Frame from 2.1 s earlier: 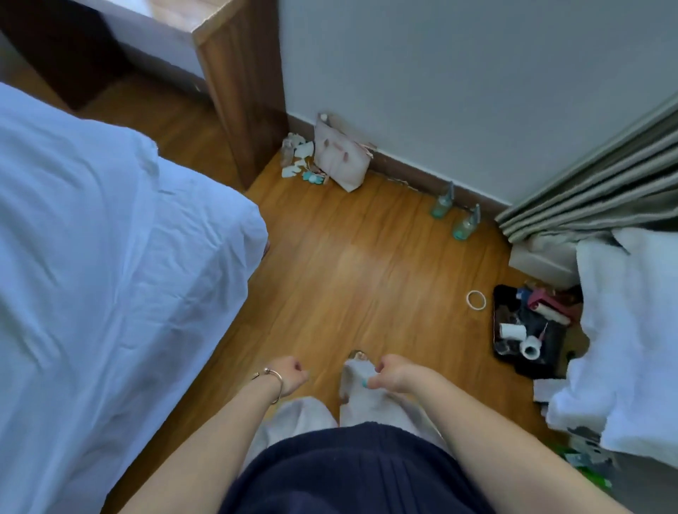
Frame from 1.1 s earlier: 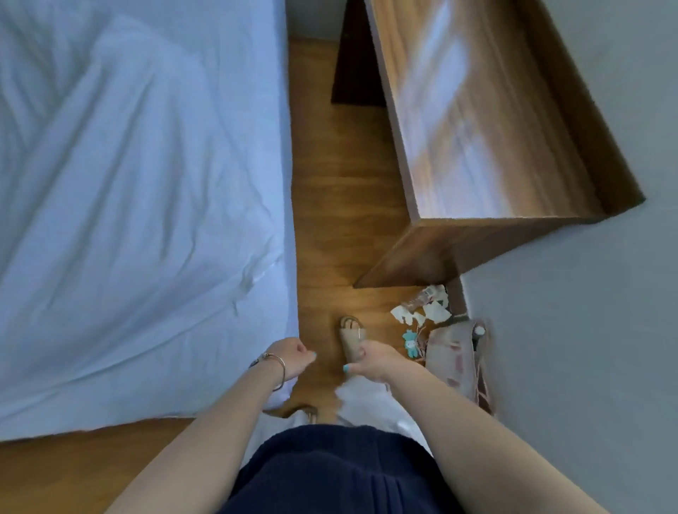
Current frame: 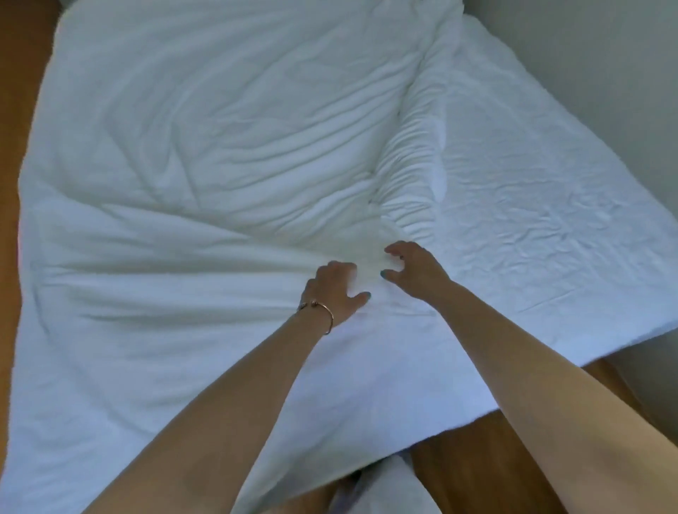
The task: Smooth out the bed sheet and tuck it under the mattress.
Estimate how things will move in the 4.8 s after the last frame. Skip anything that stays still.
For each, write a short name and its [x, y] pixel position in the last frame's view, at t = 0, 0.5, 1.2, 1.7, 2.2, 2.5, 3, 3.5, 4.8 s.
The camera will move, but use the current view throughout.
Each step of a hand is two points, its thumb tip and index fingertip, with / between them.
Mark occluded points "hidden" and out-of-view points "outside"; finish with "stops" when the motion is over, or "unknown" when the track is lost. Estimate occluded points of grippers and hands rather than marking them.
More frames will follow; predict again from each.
white duvet in its cover: [233, 180] [243, 193] [250, 190] [274, 195] [276, 198] [297, 214] [313, 216] [294, 208] [346, 247]
left hand: [367, 293]/[353, 268] [426, 240]/[385, 230] [365, 272]/[344, 276] [403, 287]/[390, 266] [402, 266]/[415, 280] [437, 302]/[442, 307] [515, 277]/[498, 262] [433, 299]/[416, 302] [557, 296]/[521, 297]
right hand: [380, 274]/[388, 250] [411, 249]/[391, 227] [412, 270]/[393, 244] [469, 297]/[454, 273] [456, 286]/[435, 253] [521, 315]/[514, 288] [542, 300]/[523, 288] [518, 300]/[471, 269] [561, 304]/[540, 287]

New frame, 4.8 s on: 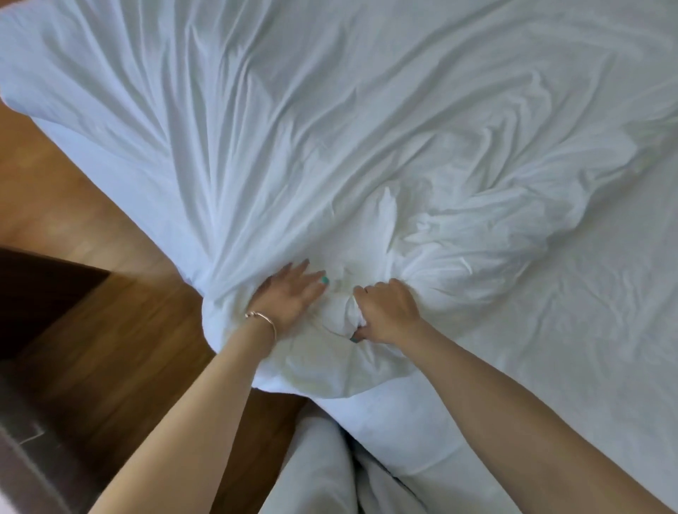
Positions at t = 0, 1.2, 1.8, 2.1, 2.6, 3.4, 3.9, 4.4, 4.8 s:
white duvet in its cover: [318, 117] [415, 229] [491, 300] [499, 310] [535, 339] [534, 300] [582, 342] [584, 327] [553, 292]
left hand: [330, 290]/[323, 266] [412, 389]/[401, 366] [494, 506]/[462, 451] [441, 465]/[441, 449] [404, 475]/[383, 469] [529, 496]/[525, 466] outside/[522, 500] [500, 455]/[489, 465] [534, 504]/[512, 450]
right hand: [351, 331]/[361, 297] [481, 473]/[470, 449] outside/[511, 456] outside/[513, 490] outside outside outside outside outside/[542, 506]

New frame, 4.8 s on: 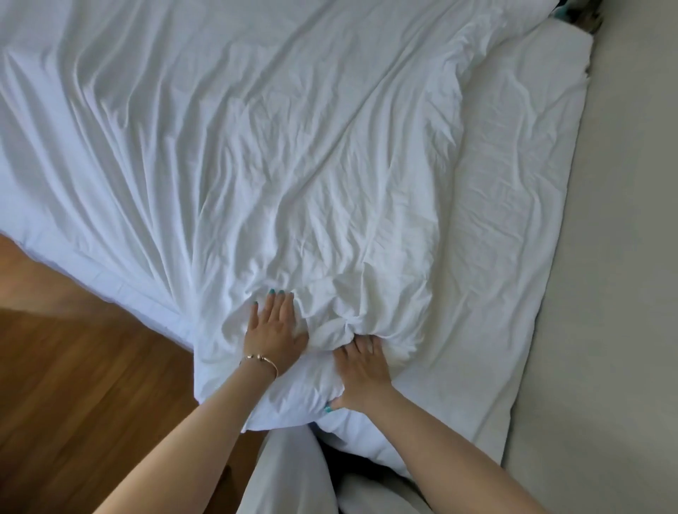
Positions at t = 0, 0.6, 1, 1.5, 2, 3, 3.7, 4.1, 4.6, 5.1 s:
white duvet in its cover: [244, 138] [239, 141] [233, 156] [234, 147] [229, 162] [203, 167] [241, 183] [250, 192] [262, 181] [296, 160]
left hand: [305, 324]/[285, 290] [297, 335]/[285, 309] [289, 333]/[282, 321] [321, 349]/[315, 341] [299, 378]/[293, 388] [335, 368]/[315, 352] [229, 356]/[233, 361] [304, 361]/[299, 356] [342, 430]/[330, 408] [388, 335]/[400, 312]
right hand: [327, 410]/[334, 340] [330, 396]/[327, 344] [378, 415]/[383, 398] [401, 435]/[398, 392] [299, 451]/[331, 381] [350, 465]/[328, 430] [350, 457]/[348, 395] [363, 435]/[365, 410] [419, 434]/[414, 430] [489, 396]/[496, 388]

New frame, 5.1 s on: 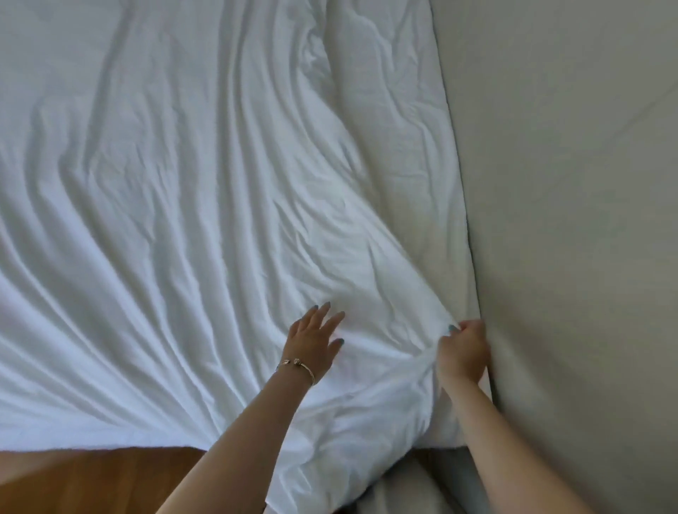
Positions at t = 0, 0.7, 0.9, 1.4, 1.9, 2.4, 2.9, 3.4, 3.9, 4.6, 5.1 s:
white duvet in its cover: [159, 212] [283, 217] [291, 238] [294, 264] [287, 281] [289, 296] [297, 276] [288, 273] [277, 264] [287, 274] [255, 274]
left hand: [340, 335]/[342, 306] [372, 364]/[414, 353] [357, 396]/[415, 382] [340, 443]/[405, 422] [247, 512]/[339, 494] [360, 472]/[378, 481] [318, 502]/outside [273, 454]/[273, 456] [307, 430]/[381, 443] [313, 414]/[354, 423] [388, 407]/[379, 412]
right hand: [453, 342]/[457, 330] [415, 397]/[431, 375] [402, 457]/[415, 426] [368, 463]/[381, 461] [342, 496]/[386, 476] outside outside [336, 504]/outside [309, 467]/[384, 482] [369, 483]/[367, 469] outside

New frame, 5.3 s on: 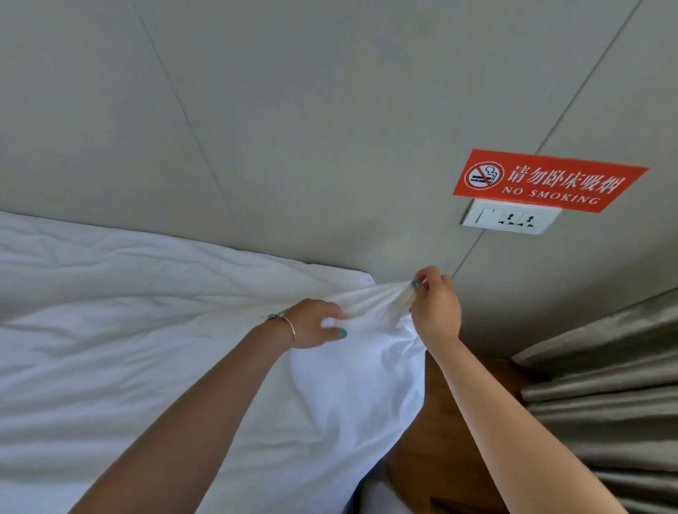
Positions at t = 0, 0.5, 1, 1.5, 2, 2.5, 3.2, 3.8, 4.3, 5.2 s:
white duvet in its cover: [127, 403] [143, 409] [163, 406] [163, 416] [164, 409] [157, 404] [157, 399] [117, 422] [62, 443] [57, 476]
left hand: [346, 327]/[344, 318] [382, 387]/[381, 350] [362, 374]/[376, 362] [386, 367]/[381, 341] [353, 311]/[350, 330] [350, 295]/[344, 315] [379, 319]/[385, 302] [349, 297]/[353, 299] [366, 280]/[356, 280] [313, 282]/[314, 281]
right hand: [426, 287]/[416, 281] [405, 303]/[400, 307] [417, 304]/[413, 299] [431, 316]/[427, 317] [386, 338]/[389, 325] [365, 322]/[367, 313] [408, 307]/[417, 311] [410, 297]/[409, 307] [365, 273]/[373, 274] [350, 298]/[344, 299]

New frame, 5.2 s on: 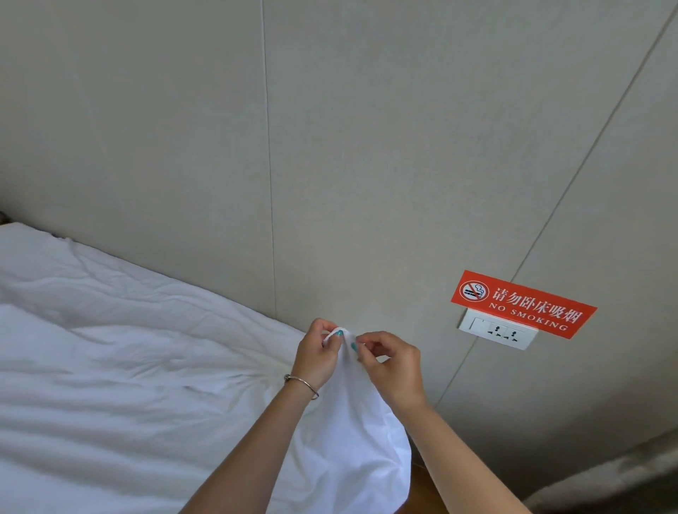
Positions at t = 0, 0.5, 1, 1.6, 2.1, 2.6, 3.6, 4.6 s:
white duvet in its cover: [138, 419] [125, 437] [113, 451] [139, 437] [157, 434] [166, 411] [182, 403] [199, 402]
left hand: [336, 333]/[337, 332] [331, 355]/[337, 351] [338, 358]/[334, 356] [341, 367]/[346, 363] [365, 375]/[367, 367] [370, 355]/[370, 349] [352, 343]/[356, 345] [352, 390]/[344, 381]
right hand: [361, 348]/[357, 345] [360, 360]/[352, 357] [380, 353]/[382, 353] [385, 357]/[381, 356] [376, 366]/[374, 366] [372, 366]/[376, 349] [384, 357]/[380, 348] [405, 375]/[417, 372]

